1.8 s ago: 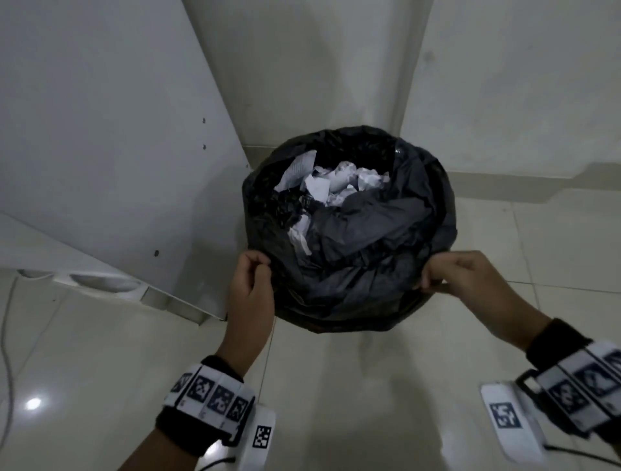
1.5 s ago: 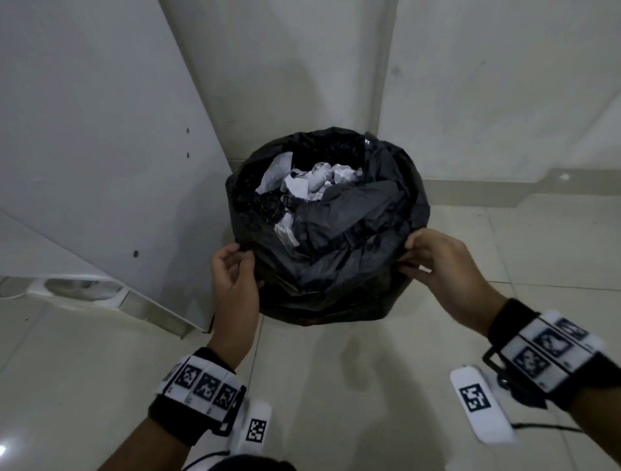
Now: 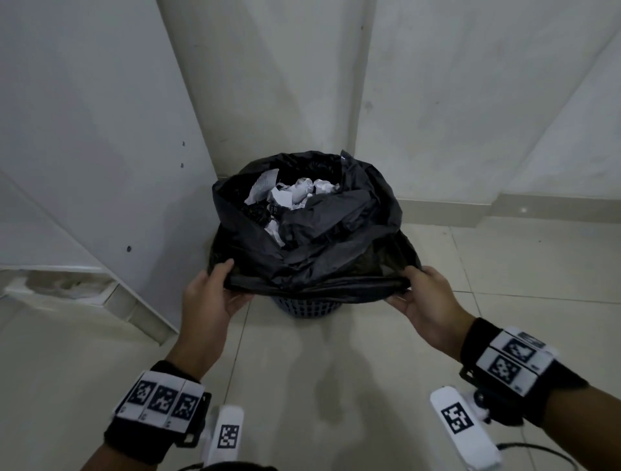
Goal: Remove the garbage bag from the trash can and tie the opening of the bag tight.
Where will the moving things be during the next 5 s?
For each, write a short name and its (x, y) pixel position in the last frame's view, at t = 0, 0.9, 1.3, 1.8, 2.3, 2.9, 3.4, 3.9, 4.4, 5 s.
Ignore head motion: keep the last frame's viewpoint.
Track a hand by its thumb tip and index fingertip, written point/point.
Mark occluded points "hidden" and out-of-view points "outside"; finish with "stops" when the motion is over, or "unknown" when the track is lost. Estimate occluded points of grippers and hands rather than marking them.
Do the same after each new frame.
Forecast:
black garbage bag with red drawstring: (310, 229) (312, 222) (309, 208) (315, 203) (325, 192) (319, 192) (320, 212) stops
left hand: (229, 262)/(237, 259) (231, 256)/(236, 254) (218, 201)/(221, 203) (243, 131)/(252, 120) (268, 130)/(258, 157) (290, 116)/(294, 141) (259, 161)/(240, 158) (280, 184)/(274, 173) (224, 157)/(251, 145) (245, 184)/(255, 170)
right hand: (400, 272)/(395, 266) (392, 245)/(392, 253) (399, 186)/(399, 190) (411, 150)/(402, 135) (402, 128)/(402, 154) (395, 116)/(386, 133) (366, 189)/(377, 195) (383, 203)/(348, 187) (378, 205)/(349, 196) (388, 200)/(363, 191)

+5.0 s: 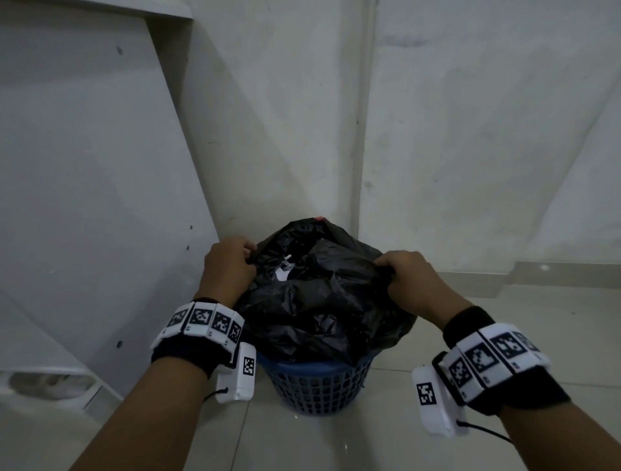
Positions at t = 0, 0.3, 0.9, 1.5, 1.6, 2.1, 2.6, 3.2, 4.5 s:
black garbage bag with red drawstring: (322, 293) (320, 291) (314, 296) (314, 274) (312, 269) (313, 272) (330, 254) (327, 259) (328, 262)
left hand: (247, 269)/(257, 254) (235, 263)/(248, 246) (252, 248)/(247, 254) (244, 191)/(247, 194) (250, 181)/(252, 178) (295, 187)/(311, 168) (337, 341)/(364, 315) (342, 178)/(350, 158) (355, 185)/(358, 196)
right hand: (396, 284)/(368, 274) (398, 276)/(372, 249) (353, 280)/(359, 269) (382, 214)/(376, 218) (381, 199)/(377, 202) (374, 223)/(385, 174) (429, 193)/(446, 155) (346, 189)/(354, 190) (369, 252)/(363, 221)

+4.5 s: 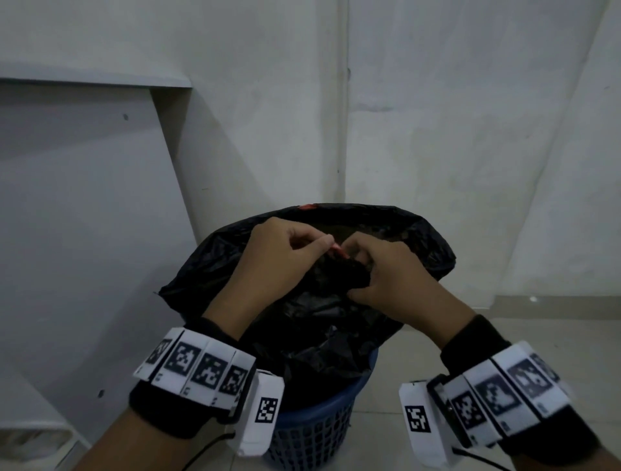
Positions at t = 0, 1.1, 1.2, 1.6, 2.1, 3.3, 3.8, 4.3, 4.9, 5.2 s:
black garbage bag with red drawstring: (310, 303) (310, 301) (311, 303) (308, 304) (316, 305) (326, 325) (329, 324) (319, 314) (327, 300) (344, 313)
left hand: (333, 233)/(335, 242) (337, 228)/(343, 235) (346, 238)/(348, 241) (359, 280)/(354, 285) (300, 217)/(295, 192) (326, 251)/(334, 234) (337, 274)/(332, 244) (270, 283)/(267, 280) (284, 222)/(309, 194) (338, 223)/(359, 176)
right hand: (349, 292)/(342, 263) (335, 259)/(346, 270) (352, 238)/(353, 253) (377, 230)/(371, 240) (370, 233)/(365, 243) (351, 238)/(353, 241) (379, 215)/(379, 219) (372, 209)/(372, 216) (385, 202)/(387, 208) (364, 193)/(363, 203)

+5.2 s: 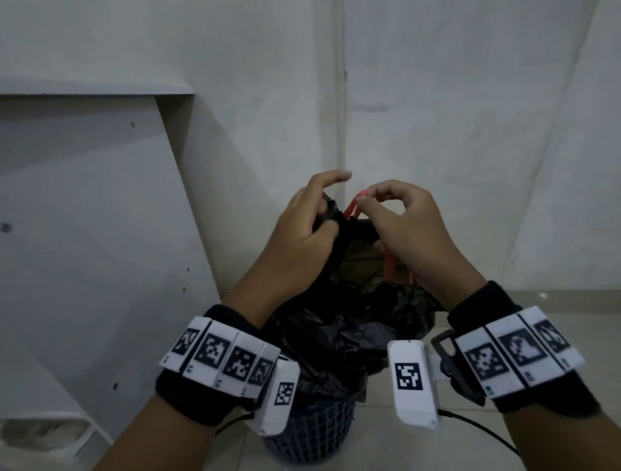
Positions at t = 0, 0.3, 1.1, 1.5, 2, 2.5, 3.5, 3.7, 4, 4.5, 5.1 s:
black garbage bag with red drawstring: (340, 306) (342, 307) (337, 307) (321, 301) (332, 313) (313, 315) (312, 296) (305, 305) (286, 311) (304, 321) (299, 327)
left hand: (333, 221)/(352, 176) (362, 209)/(358, 215) (362, 213)/(359, 210) (324, 192)/(327, 203) (356, 214)/(353, 234) (309, 180)/(313, 205) (330, 105)/(348, 113) (305, 77)/(322, 95) (273, 28)/(281, 42) (250, 77)/(257, 108) (285, 171)/(288, 159)
right hand: (357, 192)/(356, 201) (356, 194)/(363, 198) (348, 216)/(368, 190) (342, 231)/(349, 200) (319, 233)/(321, 213) (300, 258)/(309, 261) (322, 211)/(325, 227) (309, 213)/(319, 232) (292, 224)/(310, 241) (337, 210)/(332, 243) (296, 230)/(319, 259)

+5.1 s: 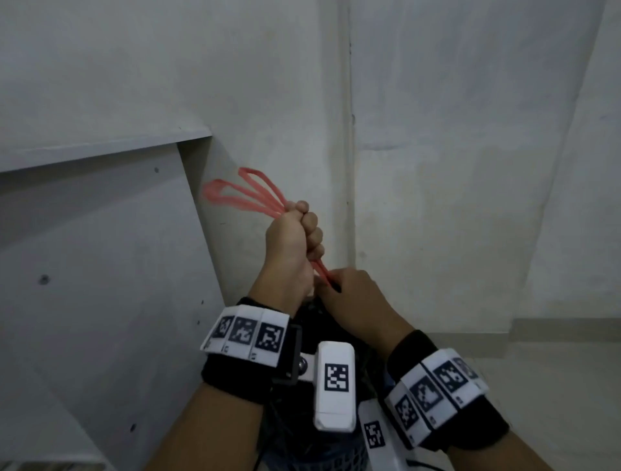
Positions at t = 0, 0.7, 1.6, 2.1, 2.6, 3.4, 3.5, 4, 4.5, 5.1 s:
black garbage bag with red drawstring: (315, 374) (341, 354) (349, 367) (345, 364) (341, 377) (342, 391) (341, 392) (342, 386) (337, 391) (335, 388)
left hand: (299, 218)/(302, 210) (349, 294)/(340, 296) (379, 259)/(367, 241) (318, 261)/(330, 257) (294, 272)/(306, 266) (350, 290)/(355, 295) (345, 287)/(351, 298) (337, 278)/(337, 283) (331, 277)/(331, 279) (316, 283)/(319, 289)
right hand: (310, 273)/(333, 303) (369, 247)/(372, 255) (367, 240)/(348, 256) (398, 244)/(377, 264) (392, 276)/(386, 285) (360, 291)/(353, 299) (353, 293)/(347, 302) (346, 288)/(343, 289) (338, 304)/(330, 293) (344, 275)/(335, 292)

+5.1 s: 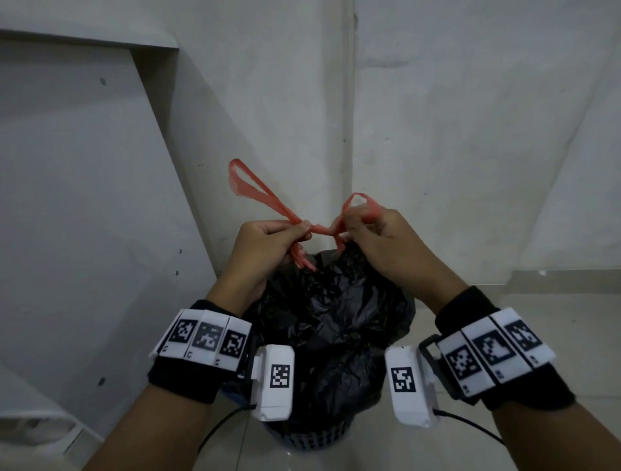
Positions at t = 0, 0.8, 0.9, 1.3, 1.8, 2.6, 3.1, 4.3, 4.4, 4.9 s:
black garbage bag with red drawstring: (328, 338) (333, 320) (331, 324) (334, 329) (315, 322) (327, 318) (322, 326) (316, 290) (304, 281) (291, 299)
left hand: (308, 223)/(310, 231) (289, 214)/(297, 209) (285, 208)/(288, 204) (274, 217)/(276, 215) (251, 223)/(246, 214) (284, 235)/(288, 228) (346, 267)/(316, 218) (304, 230)/(299, 231) (283, 194)/(279, 220) (314, 176)/(304, 156)
right hand: (341, 210)/(331, 231) (423, 188)/(419, 210) (399, 193)/(410, 210) (397, 189)/(385, 203) (451, 200)/(438, 203) (369, 182)/(400, 170) (324, 246)/(327, 222) (367, 161)/(368, 181) (365, 146)/(365, 163) (292, 108)/(289, 123)

